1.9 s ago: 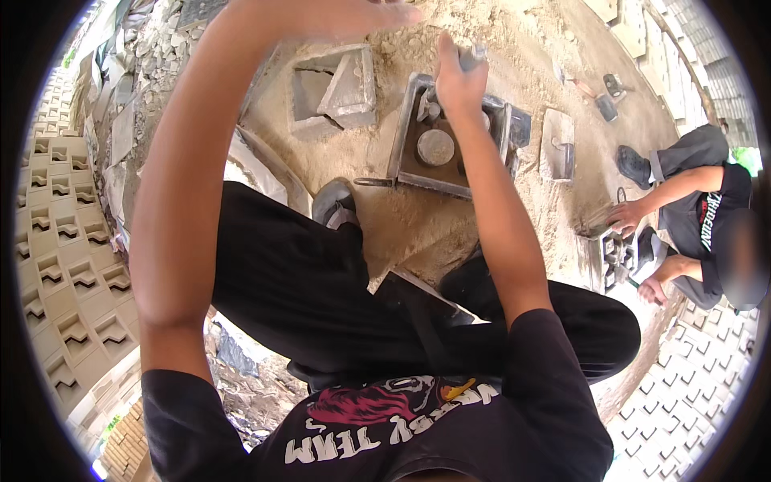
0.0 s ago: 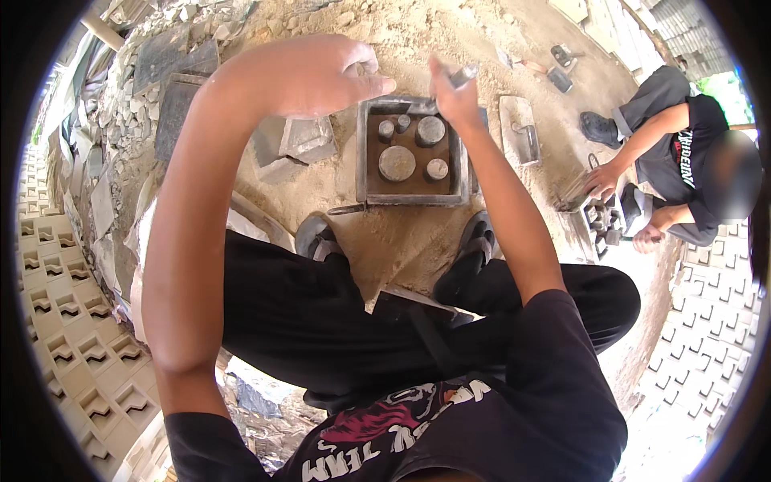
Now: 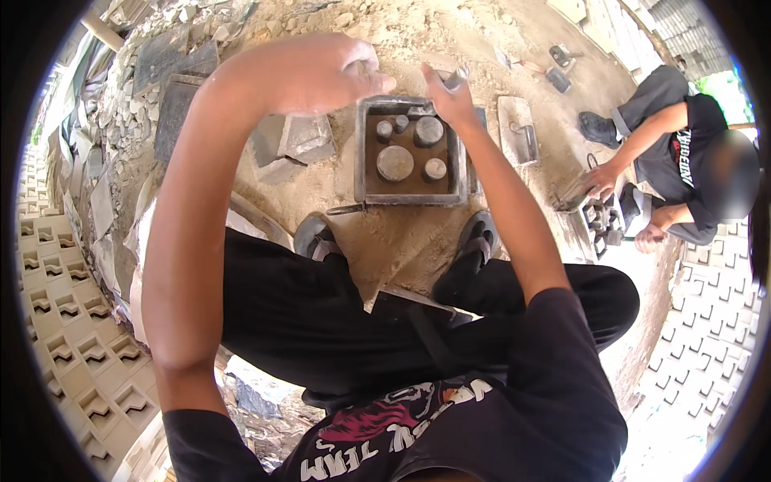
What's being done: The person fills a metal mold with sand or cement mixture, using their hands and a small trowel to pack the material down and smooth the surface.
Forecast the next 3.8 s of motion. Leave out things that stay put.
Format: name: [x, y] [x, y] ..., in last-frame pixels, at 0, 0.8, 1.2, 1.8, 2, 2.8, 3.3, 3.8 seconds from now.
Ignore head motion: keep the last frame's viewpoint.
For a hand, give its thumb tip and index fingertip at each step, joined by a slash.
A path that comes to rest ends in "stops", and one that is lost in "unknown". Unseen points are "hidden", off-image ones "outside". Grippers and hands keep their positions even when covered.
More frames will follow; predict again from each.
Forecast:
small metal tamping hammer: [441, 95] [432, 88] [407, 82] [426, 105] [425, 107] [447, 128] [434, 131] [429, 151]
left hand: [382, 86]/[351, 68] [383, 97]/[348, 78] [380, 92]/[345, 71] [389, 92]/[354, 69] [383, 97]/[350, 76] [405, 98]/[371, 77] [398, 94]/[366, 71] [416, 93]/[378, 79]
right hand: [419, 59]/[428, 87] [411, 46]/[420, 80] [393, 47]/[402, 76] [423, 49]/[422, 84] [420, 58]/[418, 92] [431, 93]/[449, 120] [413, 93]/[418, 125] [420, 109]/[420, 140]

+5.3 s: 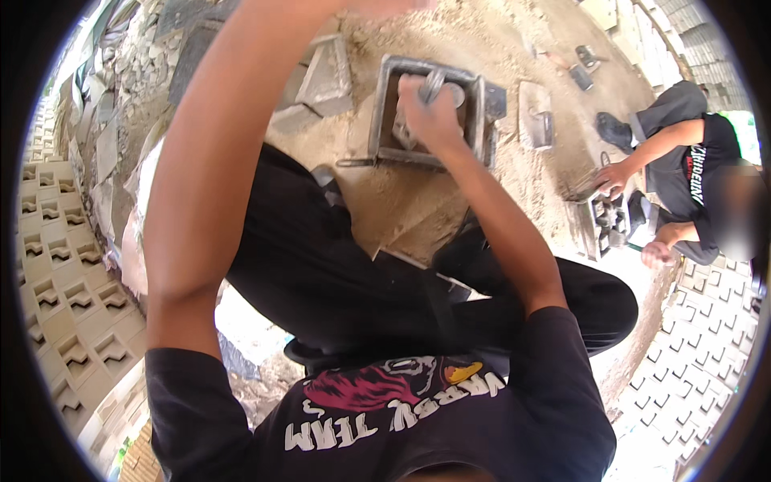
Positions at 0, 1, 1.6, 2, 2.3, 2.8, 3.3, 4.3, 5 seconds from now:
small metal tamping hammer: [419, 106] [411, 45] [433, 65] [460, 89] [454, 79] [435, 52] [425, 46] [467, 57] [479, 60]
left hand: [393, 2]/outside outside outside outside [411, 2]/outside [415, 5]/outside [409, 4]/outside [427, 19]/[396, 8] [418, 21]/[415, 14]
right hand: [404, 86]/[408, 110] [396, 17]/[405, 48] [411, 47]/[418, 65] [448, 61]/[454, 79] [458, 43]/[460, 63] [418, 19]/[423, 46] [407, 16]/[424, 38] [468, 19]/[476, 36] [494, 34]/[496, 51]

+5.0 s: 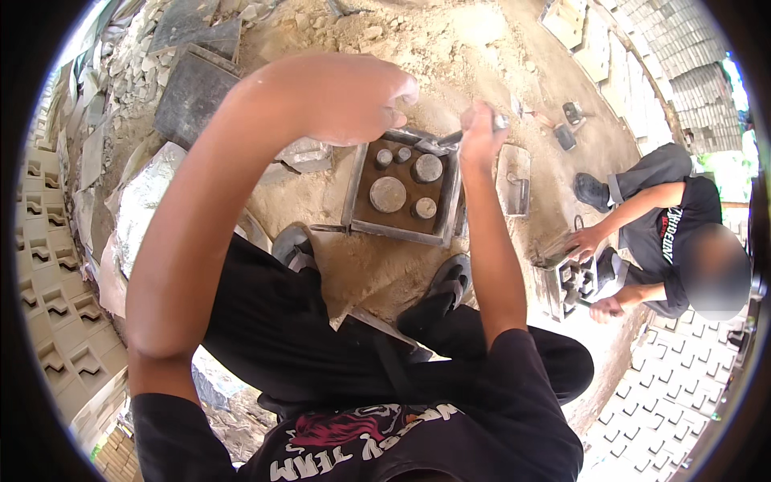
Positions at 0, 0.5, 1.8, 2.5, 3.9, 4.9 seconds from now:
small metal tamping hammer: [459, 135] [426, 127] [394, 127] [375, 164] [453, 182] [456, 157]
left hand: [397, 117]/[396, 98] [369, 100]/[388, 90] [409, 96]/[376, 84] [350, 30]/[328, 24] [443, 149]/[425, 115] [424, 115]/[413, 91]
right hand: [479, 107]/[478, 128] [429, 99]/[428, 114] [386, 90]/[388, 95] [355, 146]/[377, 163] [452, 155]/[449, 166] [458, 142]/[466, 154]

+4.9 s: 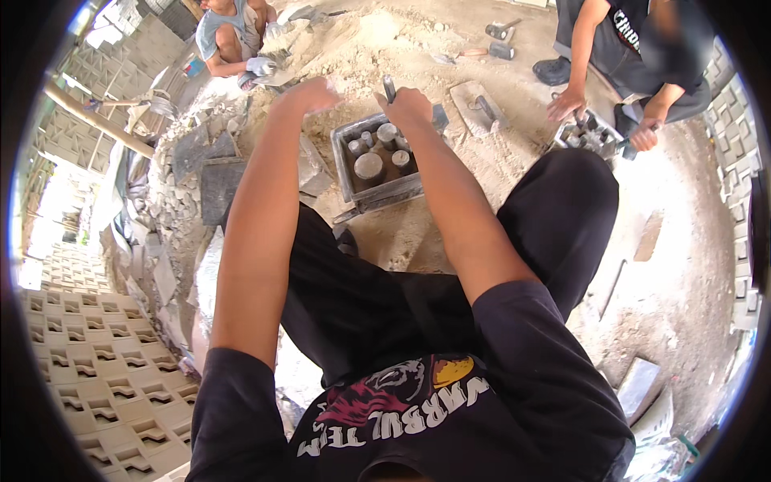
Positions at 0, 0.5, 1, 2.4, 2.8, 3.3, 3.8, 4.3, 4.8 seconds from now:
small metal tamping hammer: [390, 111] [394, 106] [377, 96] [367, 101] [374, 111] [374, 117] [368, 111] [342, 110] [339, 94]
left hand: [340, 99]/[332, 94] [347, 132]/[331, 121] [370, 145]/[332, 137] unknown
right hand: [379, 100]/[399, 105] [390, 95]/[401, 109] [359, 84]/[379, 108] [359, 80]/[365, 100] [360, 101]/[368, 115] [357, 112]/[370, 123] [347, 107]/[357, 119] [321, 112]/[332, 120] [323, 95]/[333, 102]

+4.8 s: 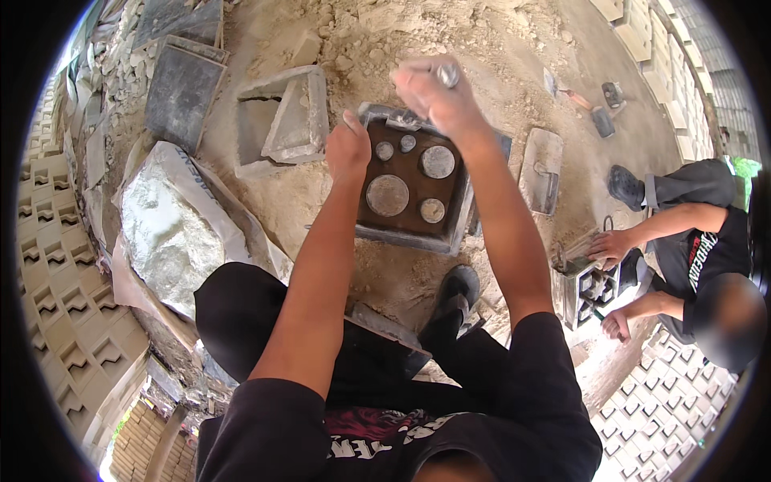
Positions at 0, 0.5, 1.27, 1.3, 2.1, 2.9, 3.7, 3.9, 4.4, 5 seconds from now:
small metal tamping hammer: [423, 100] [466, 120] [502, 168] [501, 172] [474, 195] [439, 235] [435, 163] [452, 138] [454, 148] [457, 186]
left hand: [349, 112]/[352, 133] [348, 111]/[349, 134] [407, 134]/[366, 96] stops
right hand: [394, 82]/[402, 102] [436, 90]/[464, 122] [515, 120]/[503, 160] [525, 127]/[507, 166] [496, 152]/[474, 187] [419, 208]/[428, 232] [432, 124]/[425, 151] [441, 98]/[439, 125] [427, 104]/[433, 144] [435, 174]/[451, 192]

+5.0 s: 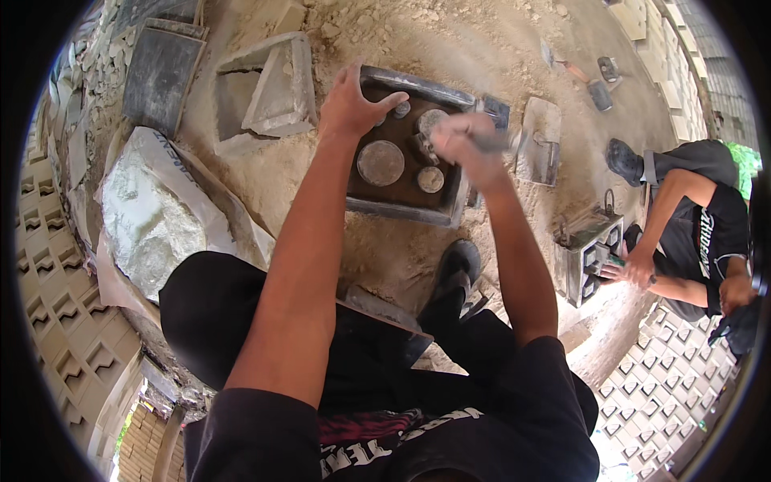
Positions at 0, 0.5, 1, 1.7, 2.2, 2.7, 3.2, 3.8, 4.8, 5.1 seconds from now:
small metal tamping hammer: [460, 145] [471, 149] [490, 166] [466, 148] [442, 122] [397, 47] [408, 50] [461, 73] [462, 97] [462, 122]
left hand: [405, 99]/[356, 59] [401, 97]/[354, 58] [402, 95]/[355, 58] [350, 69]/[346, 57] [347, 69]/[350, 63] [346, 67]/[348, 63] [344, 69]/[341, 65] [346, 69]/[346, 69] [398, 100]/[350, 69] [399, 99]/[351, 68]
right hand: [436, 131]/[453, 152] [447, 143]/[474, 157] [482, 140]/[485, 166] [460, 116]/[470, 152] [445, 79]/[434, 111] outside/[396, 45] [384, 21]/[426, 38] [444, 24]/[452, 67] [481, 41]/[456, 92] [463, 73]/[447, 123]

